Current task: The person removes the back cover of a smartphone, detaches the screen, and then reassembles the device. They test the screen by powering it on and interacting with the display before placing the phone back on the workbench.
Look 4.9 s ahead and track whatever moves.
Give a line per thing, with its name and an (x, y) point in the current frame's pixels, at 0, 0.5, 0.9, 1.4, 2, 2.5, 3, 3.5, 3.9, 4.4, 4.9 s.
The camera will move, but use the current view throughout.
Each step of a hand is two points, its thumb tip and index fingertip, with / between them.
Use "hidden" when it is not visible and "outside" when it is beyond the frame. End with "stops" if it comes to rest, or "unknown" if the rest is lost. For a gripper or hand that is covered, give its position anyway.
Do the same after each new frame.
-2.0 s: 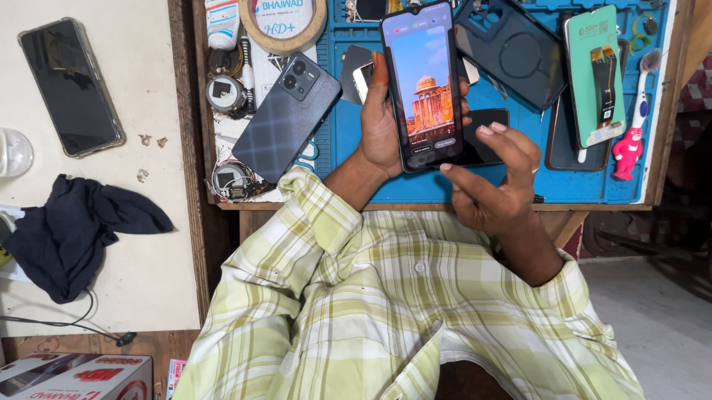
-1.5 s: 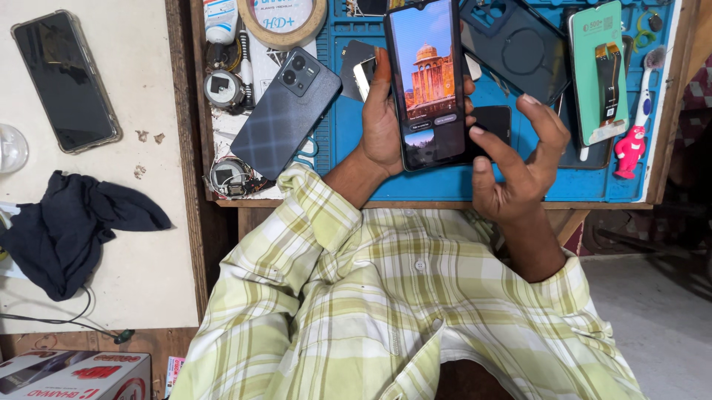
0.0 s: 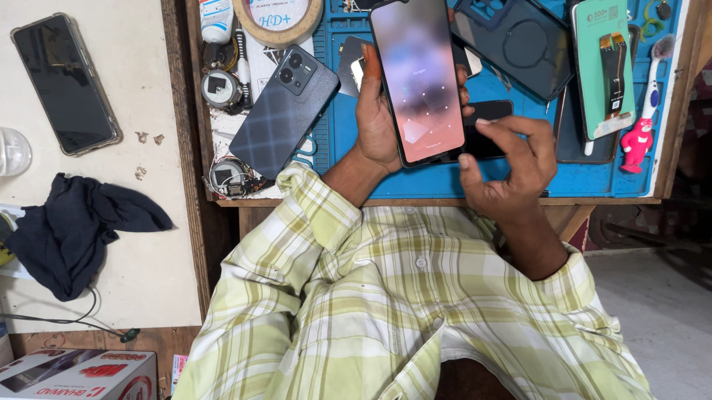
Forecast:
mint green smartphone body: (418, 81) (422, 86) (415, 90) (424, 86) (419, 81) (418, 80) (429, 85) (429, 85) (432, 88) (430, 87) (445, 94)
smartphone display panel: (418, 80) (421, 85) (413, 89) (424, 85) (419, 80) (418, 78) (431, 81) (432, 80) (436, 84) (433, 82) (450, 92)
left hand: (362, 51)/(448, 67) (364, 49)/(460, 49) (361, 50)/(461, 49) (366, 53)/(461, 74) (362, 49)/(453, 69) (361, 46)/(451, 51) (377, 50)/(459, 57) (386, 55)/(458, 60) (386, 55)/(460, 64) (384, 56)/(460, 65) (402, 76)/(474, 91)
right hand: (462, 151)/(483, 124) (468, 174)/(491, 131) (457, 176)/(480, 138) (459, 167)/(482, 131) (458, 161)/(479, 130) (455, 150)/(479, 131) (453, 155)/(472, 146) (458, 153)/(456, 157) (460, 158)/(462, 164) (462, 158)/(462, 168) (432, 202)/(454, 127)

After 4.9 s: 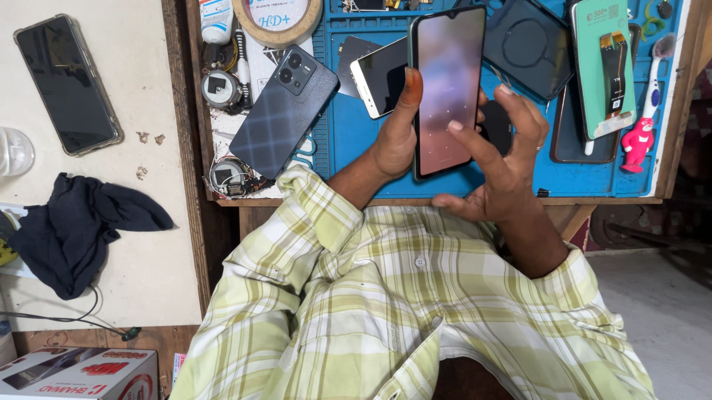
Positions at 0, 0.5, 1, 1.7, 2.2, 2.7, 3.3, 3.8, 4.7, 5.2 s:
mint green smartphone body: (445, 93) (426, 81) (416, 72) (416, 73) (420, 75) (417, 78) (452, 128) (471, 122) (430, 89) (435, 96)
smartphone display panel: (449, 91) (431, 79) (423, 71) (423, 73) (425, 75) (418, 77) (454, 129) (475, 127) (449, 94) (454, 102)
left hand: (402, 76)/(474, 90) (393, 77)/(460, 78) (382, 85)/(451, 66) (383, 84)/(452, 63) (388, 84)/(455, 63) (368, 58)/(454, 74) (412, 78)/(483, 126) (387, 60)/(486, 93) (449, 134)/(444, 25) (448, 154)/(453, 39)
right hand: (431, 202)/(453, 126) (417, 168)/(475, 96) (413, 162)/(463, 90) (413, 161)/(464, 88) (414, 165)/(464, 89) (425, 163)/(467, 96) (484, 162)/(475, 68) (514, 142)/(515, 64) (446, 164)/(473, 97) (444, 170)/(474, 99)

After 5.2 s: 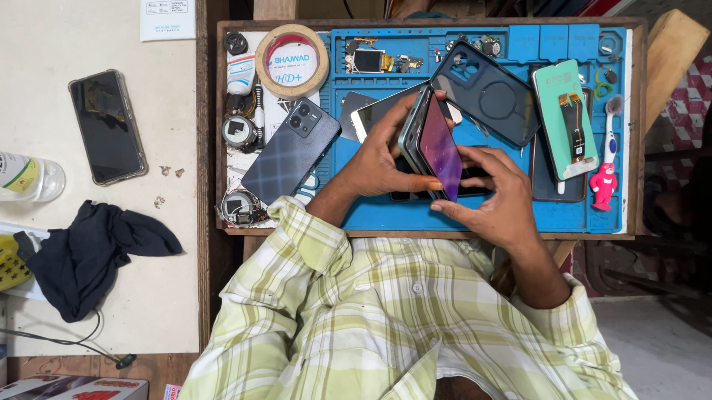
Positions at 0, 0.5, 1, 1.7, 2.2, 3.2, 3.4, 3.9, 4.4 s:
mint green smartphone body: (423, 141) (417, 136) (414, 138) (410, 139) (411, 139) (347, 112) (372, 122) (425, 138) (429, 107)
smartphone display panel: (439, 147) (445, 156) (442, 160) (440, 161) (438, 160) (368, 126) (390, 127) (445, 103) (437, 51)
left hand: (436, 190)/(436, 96) (432, 188)/(431, 90) (419, 194)/(430, 99) (411, 188)/(427, 89) (412, 186)/(426, 89) (338, 99)/(361, 58) (379, 113)/(370, 66) (378, 98)/(420, 92) (365, 89)/(435, 103)
right hand: (433, 206)/(457, 145) (439, 208)/(468, 146) (439, 213)/(475, 153) (441, 215)/(483, 159) (437, 214)/(479, 158) (438, 201)/(471, 134) (415, 205)/(431, 136) (483, 114)/(493, 105) (437, 59)/(454, 25)

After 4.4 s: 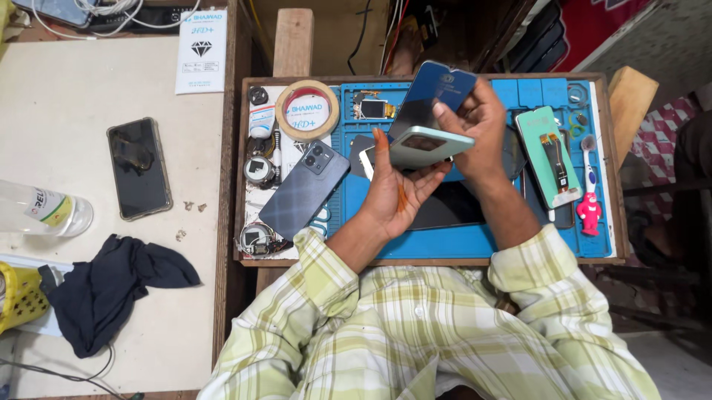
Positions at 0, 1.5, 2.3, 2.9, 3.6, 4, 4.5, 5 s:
mint green smartphone body: (428, 146) (420, 174) (433, 176) (467, 161) (480, 175) (486, 181) (487, 182) (459, 181)
smartphone display panel: (434, 100) (438, 124) (455, 127) (494, 122) (510, 137) (519, 151) (497, 164) (472, 167)
left hand: (372, 132)/(432, 143) (372, 148)/(424, 149) (400, 161)/(408, 148) (434, 140)/(438, 145) (440, 146)/(460, 158) (460, 160)/(451, 148) (470, 173)/(452, 144) (453, 178)/(431, 115)
right hand: (434, 106)/(446, 79) (464, 123)/(441, 95) (458, 124)/(470, 101) (507, 121)/(501, 125) (510, 125)/(518, 124) (545, 131)/(574, 126) (502, 156)/(517, 151) (486, 184)/(489, 176)

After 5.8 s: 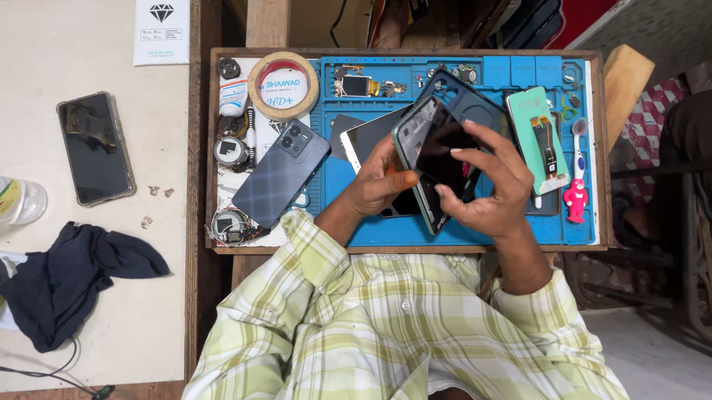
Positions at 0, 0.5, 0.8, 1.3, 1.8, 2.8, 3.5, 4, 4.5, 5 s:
mint green smartphone body: (423, 161) (441, 154) (458, 146) (452, 144) (447, 40) outside (440, 28) (440, 27) (454, 90) (367, 12)
left hand: (413, 179)/(428, 124) (446, 172)/(425, 97) (468, 156)/(443, 72) (423, 114)/(421, 86) (391, 37)/(370, 5) (394, 8)/outside (392, 38)/(373, 6) (400, 30)/outside (431, 57)/(483, 88) (377, 11)/(377, 4)
right hand: (438, 183)/(457, 150) (446, 177)/(452, 139) (494, 156)/(461, 136) (486, 173)/(447, 128) (458, 43)/(479, 5) outside (449, 19)/outside outside (487, 4)/(479, 12) (424, 47)/(417, 25)

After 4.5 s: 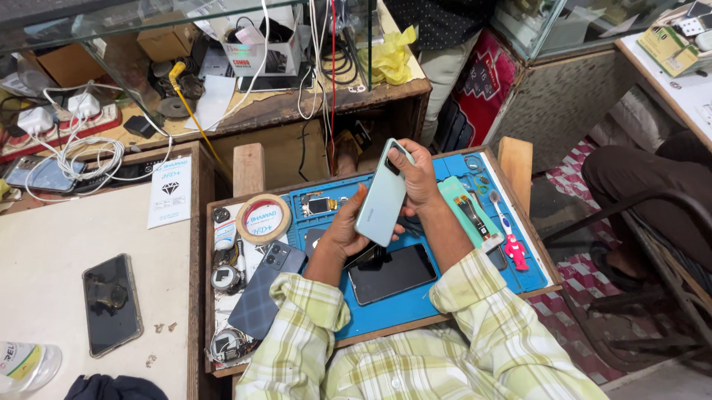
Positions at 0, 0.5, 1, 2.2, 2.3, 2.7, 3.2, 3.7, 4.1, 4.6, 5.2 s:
mint green smartphone body: (385, 192) (314, 158) (314, 157) (344, 174) (342, 170) (318, 167) (326, 187) (335, 188) (341, 171) (389, 166) (410, 185)
smartphone display panel: hidden hidden hidden hidden hidden hidden hidden hidden (337, 174) (361, 173) (364, 177)
left hand: (361, 176)/(407, 186) (320, 156)/(321, 152) (336, 162)/(306, 147) (317, 176)/(361, 157) (323, 173)/(356, 154) (324, 174)/(319, 162) (333, 201)/(330, 182) (342, 201)/(332, 180) (354, 190)/(334, 167) (376, 186)/(356, 158) (383, 205)/(352, 162)
right hand: (385, 139)/(384, 143) (356, 170)/(348, 158) (352, 177)/(347, 170) (358, 202)/(363, 143) (364, 189)/(367, 138) (352, 188)/(349, 174) (345, 221)/(345, 189) (352, 218)/(348, 189) (359, 209)/(354, 178) (383, 215)/(385, 179) (389, 234)/(399, 196)

